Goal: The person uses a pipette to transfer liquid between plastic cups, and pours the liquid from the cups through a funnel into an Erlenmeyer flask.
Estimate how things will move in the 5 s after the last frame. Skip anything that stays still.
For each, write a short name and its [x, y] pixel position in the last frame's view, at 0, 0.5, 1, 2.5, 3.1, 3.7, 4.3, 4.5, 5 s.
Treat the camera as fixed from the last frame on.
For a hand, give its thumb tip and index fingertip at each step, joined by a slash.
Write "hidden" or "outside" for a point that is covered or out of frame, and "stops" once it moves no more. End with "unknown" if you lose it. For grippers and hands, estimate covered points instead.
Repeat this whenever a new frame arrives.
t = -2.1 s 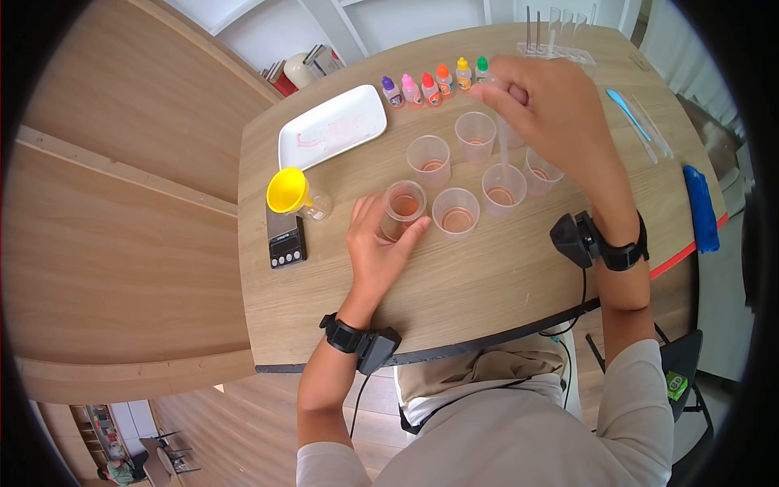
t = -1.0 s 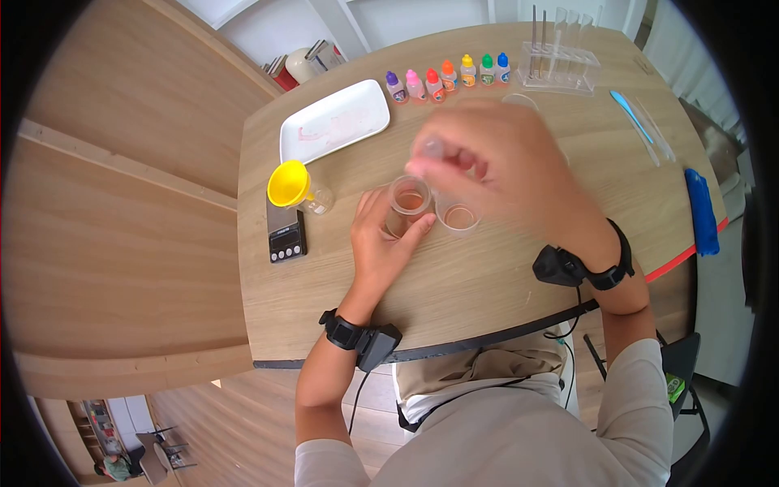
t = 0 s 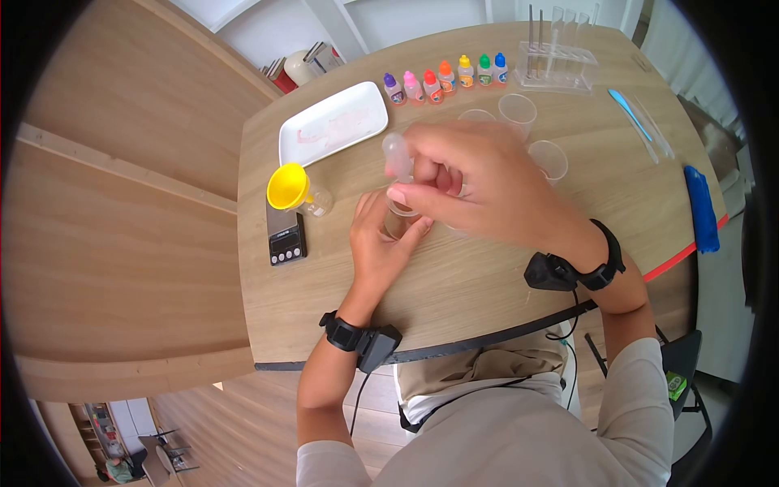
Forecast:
clear plastic pipette: [400, 169] [394, 202] [402, 204] [407, 196] [407, 194] [416, 183] [436, 165] [436, 167] [420, 186]
left hand: [429, 220]/[408, 190] [430, 219]/[410, 190] [420, 223]/[409, 193] [408, 214]/[394, 185] [409, 214]/[393, 186] [413, 212]/[396, 183] [425, 219]/[409, 186] stops
right hand: [399, 193]/[418, 178] [399, 199]/[412, 182] [403, 207]/[405, 195] [403, 200]/[416, 190] [403, 202]/[412, 192] [414, 185]/[436, 181] [420, 156]/[444, 153] [419, 164]/[440, 156] [407, 195]/[430, 184]

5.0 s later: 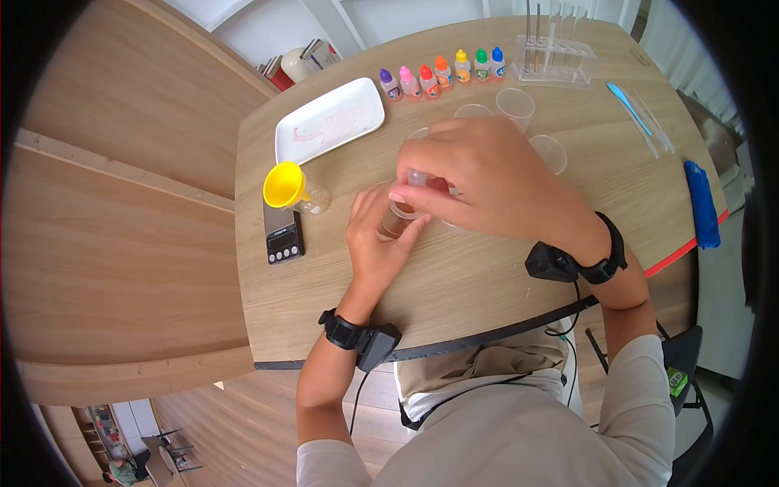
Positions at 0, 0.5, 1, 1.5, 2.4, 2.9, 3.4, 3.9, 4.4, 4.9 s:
clear plastic pipette: [416, 183] [413, 184] [411, 185] [407, 192] [403, 197] [400, 201] [402, 187] [443, 147] [473, 139] [470, 147]
clear Erlenmeyer flask: [404, 209] [401, 212] [400, 214] [396, 220] [397, 223] [400, 226] [411, 219] [414, 209] stops
right hand: [403, 192]/[426, 181] [400, 197]/[432, 184] [399, 199]/[427, 186] [396, 204]/[418, 192] [395, 208]/[418, 198] [394, 212]/[416, 202] [391, 199]/[410, 188] [428, 128]/[439, 123] [455, 121]/[485, 122] [446, 129]/[479, 123]

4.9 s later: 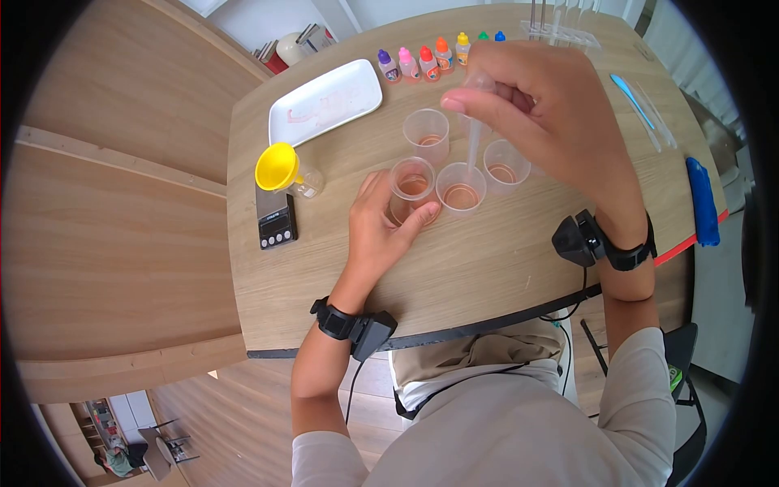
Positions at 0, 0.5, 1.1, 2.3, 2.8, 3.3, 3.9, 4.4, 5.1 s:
clear plastic pipette: [476, 125] [514, 124] [405, 202] [512, 47] [541, 70] [524, 99] [494, 125] [479, 116] [459, 115]
clear Erlenmeyer flask: [413, 191] [402, 191] [379, 195] [399, 187] [403, 186] stops
left hand: [435, 207]/[415, 170] [418, 199]/[403, 164] [407, 196]/[382, 164] [424, 198]/[402, 166] stops
right hand: [450, 105]/[485, 100] [529, 106]/[523, 93] [419, 208]/[407, 194] [508, 9]/[527, 33] [523, 42]/[543, 58] [507, 60]/[541, 72] [469, 93]/[493, 87] [451, 97]/[489, 101] [437, 119]/[466, 115]

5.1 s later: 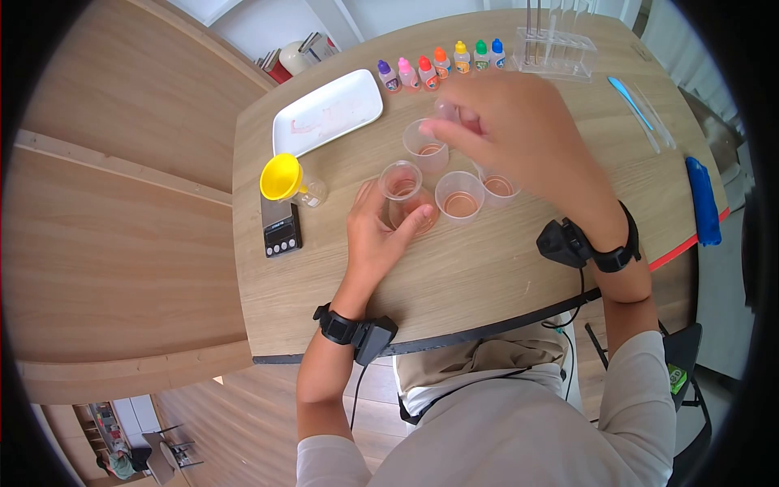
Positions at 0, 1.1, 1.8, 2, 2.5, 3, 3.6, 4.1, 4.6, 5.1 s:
clear plastic pipette: [453, 125] [422, 150] [419, 156] [419, 155] [418, 157] [417, 157] [419, 154] [418, 157] [412, 165] [412, 166]
right hand: [432, 130]/[460, 125] [421, 160]/[445, 152] [420, 173]/[441, 156] [418, 172]/[440, 155] [417, 174]/[440, 156] [417, 173]/[440, 156] [420, 171]/[440, 155] [417, 172]/[440, 156] [415, 179]/[437, 163] [416, 180]/[437, 165]

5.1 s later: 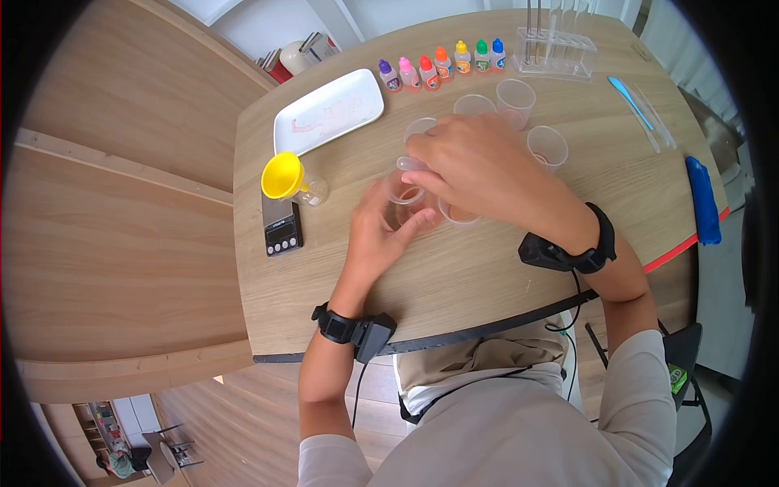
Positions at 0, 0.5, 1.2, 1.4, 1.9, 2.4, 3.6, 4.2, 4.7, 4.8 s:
clear plastic pipette: [413, 164] [413, 164] [427, 141] [435, 116] [489, 87] [487, 91] [402, 180] [426, 148] [465, 118] [463, 123]
clear Erlenmeyer flask: [410, 200] [417, 205] [417, 202] [417, 202] [417, 202] [408, 200] [391, 202] [407, 201] stops
left hand: [432, 214]/[413, 173] [436, 221]/[419, 177] [435, 220]/[420, 180] [438, 220]/[423, 182] [434, 220]/[419, 180] [427, 210]/[413, 178] [401, 208]/[386, 174] [430, 211]/[409, 178] stops
right hand: [416, 179]/[438, 164] [413, 178]/[437, 163] [419, 155]/[443, 143] [425, 127]/[450, 123] [464, 49]/[485, 62] [490, 45]/[492, 62] [397, 190]/[414, 176] [410, 137]/[436, 134] [434, 94]/[472, 104] [432, 102]/[472, 108]

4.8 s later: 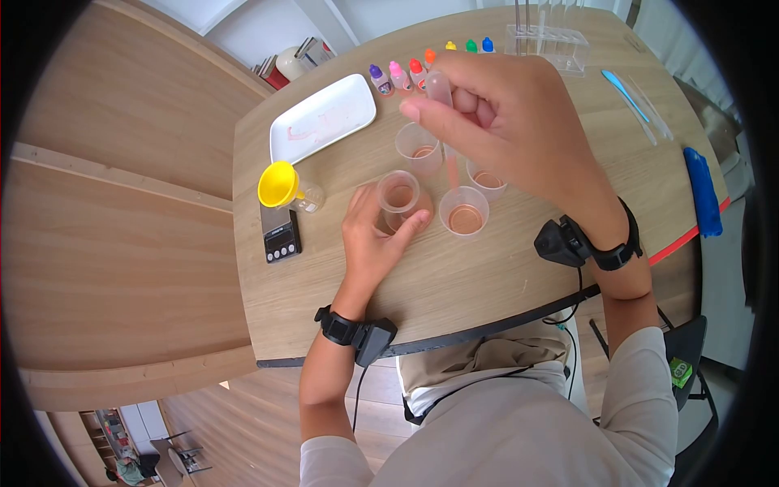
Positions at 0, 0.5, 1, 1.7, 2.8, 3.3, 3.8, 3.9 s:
clear plastic pipette: [446, 128] [395, 168] [395, 170] [390, 182] stops
clear Erlenmeyer flask: [402, 201] [404, 211] [405, 213] [399, 220] stops
left hand: [425, 213]/[403, 181] [425, 216]/[402, 183] [424, 218]/[404, 186] [417, 220]/[400, 196] stops
right hand: [413, 108]/[454, 112] [384, 178]/[417, 167] [382, 188]/[415, 173] [379, 195]/[413, 185] [379, 195]/[405, 184] [380, 191]/[410, 181] [377, 197]/[403, 182] [376, 197]/[403, 184]

